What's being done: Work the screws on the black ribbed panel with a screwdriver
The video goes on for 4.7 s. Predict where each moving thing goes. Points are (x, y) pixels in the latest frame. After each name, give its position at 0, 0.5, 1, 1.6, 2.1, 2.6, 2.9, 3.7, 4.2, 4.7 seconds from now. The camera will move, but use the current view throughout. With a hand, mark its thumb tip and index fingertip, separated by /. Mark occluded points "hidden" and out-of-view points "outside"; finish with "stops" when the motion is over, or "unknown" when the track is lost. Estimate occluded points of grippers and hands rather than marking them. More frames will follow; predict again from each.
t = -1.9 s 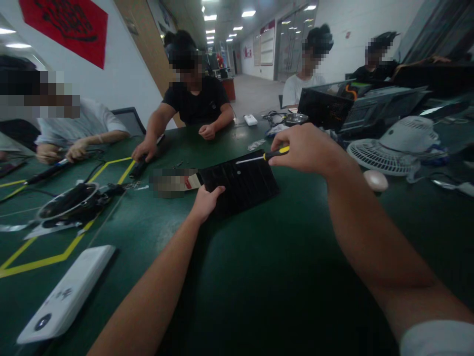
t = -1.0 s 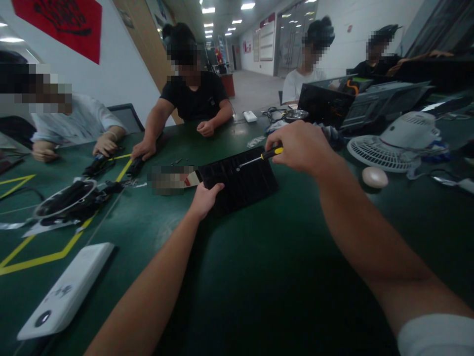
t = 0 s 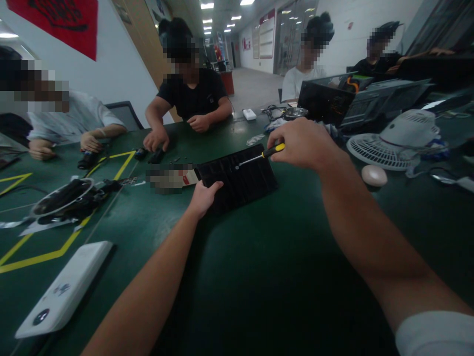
right hand: (274, 156)/(267, 150) (272, 158)/(266, 152) (268, 158)/(265, 154) (266, 158)/(267, 155) (269, 158)/(274, 156) (266, 156)/(270, 154) (267, 157)/(272, 154) (269, 153)/(268, 148) (271, 157)/(261, 153) (270, 158)/(260, 154)

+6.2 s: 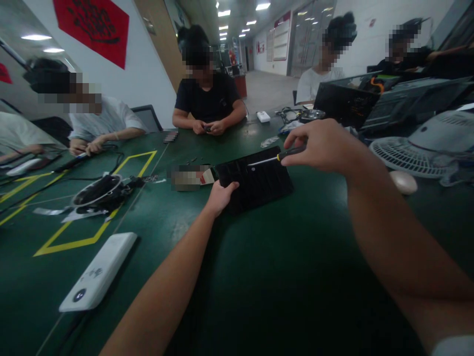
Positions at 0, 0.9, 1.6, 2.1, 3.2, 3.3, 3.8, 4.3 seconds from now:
right hand: (284, 158)/(283, 152) (292, 159)/(286, 152) (295, 156)/(281, 153) (291, 157)/(279, 154) (290, 159)/(281, 155) (289, 159)/(282, 156) (286, 155)/(288, 160) (284, 158)/(285, 157)

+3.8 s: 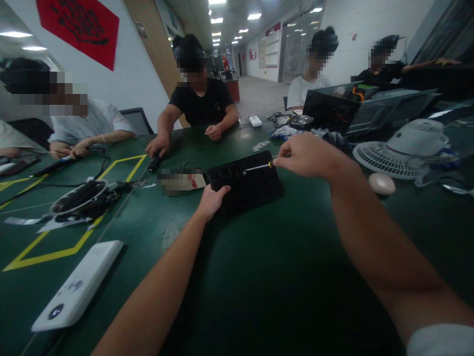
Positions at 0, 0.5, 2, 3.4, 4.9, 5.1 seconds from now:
right hand: (275, 162)/(277, 166) (273, 164)/(274, 163) (272, 163)/(275, 167) (276, 169)/(275, 166) (276, 170)/(273, 165) (274, 174)/(274, 170)

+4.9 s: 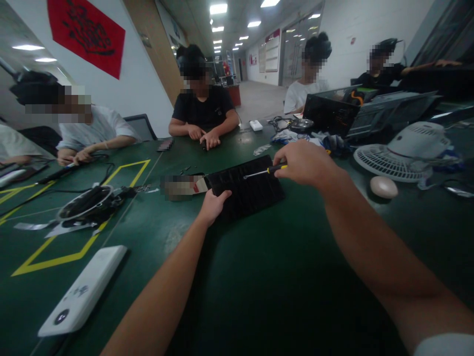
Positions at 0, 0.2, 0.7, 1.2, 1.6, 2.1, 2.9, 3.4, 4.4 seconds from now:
yellow and black screwdriver: (273, 169) (272, 175) (289, 167) (296, 170) (294, 171) (294, 173) (295, 172) (301, 164) (290, 162)
right hand: (277, 173)/(274, 168) (276, 177)/(275, 173) (285, 172)/(291, 172) (293, 181)/(297, 178) (292, 181)/(295, 179) (292, 181)/(295, 179) (292, 181)/(295, 179) (297, 171)/(299, 170) (296, 165)/(294, 161)

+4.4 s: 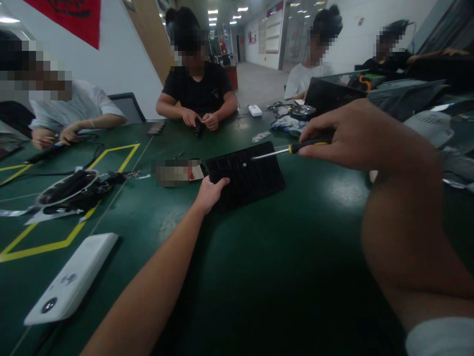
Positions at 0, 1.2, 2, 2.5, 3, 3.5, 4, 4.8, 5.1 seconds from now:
yellow and black screwdriver: (295, 148) (277, 158) (274, 156) (273, 156) (274, 156) (274, 160) stops
right hand: (302, 151)/(299, 147) (280, 155)/(278, 158) (275, 155)/(271, 157) (276, 159)/(271, 158) (279, 155)/(274, 154) (277, 159)/(274, 158) (274, 158)/(273, 158) stops

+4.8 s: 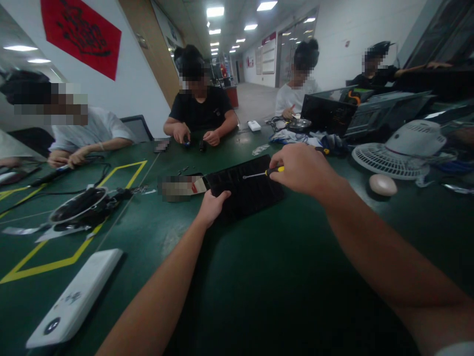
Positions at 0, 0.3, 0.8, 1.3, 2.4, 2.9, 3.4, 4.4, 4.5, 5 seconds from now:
right hand: (274, 171)/(270, 169) (271, 171)/(270, 169) (277, 170)/(273, 167) (280, 169)/(270, 167) (273, 169)/(275, 171) (276, 166)/(276, 167) (272, 168)/(272, 170) (275, 172)/(274, 170) (274, 172)/(275, 170) (273, 171)/(281, 176)

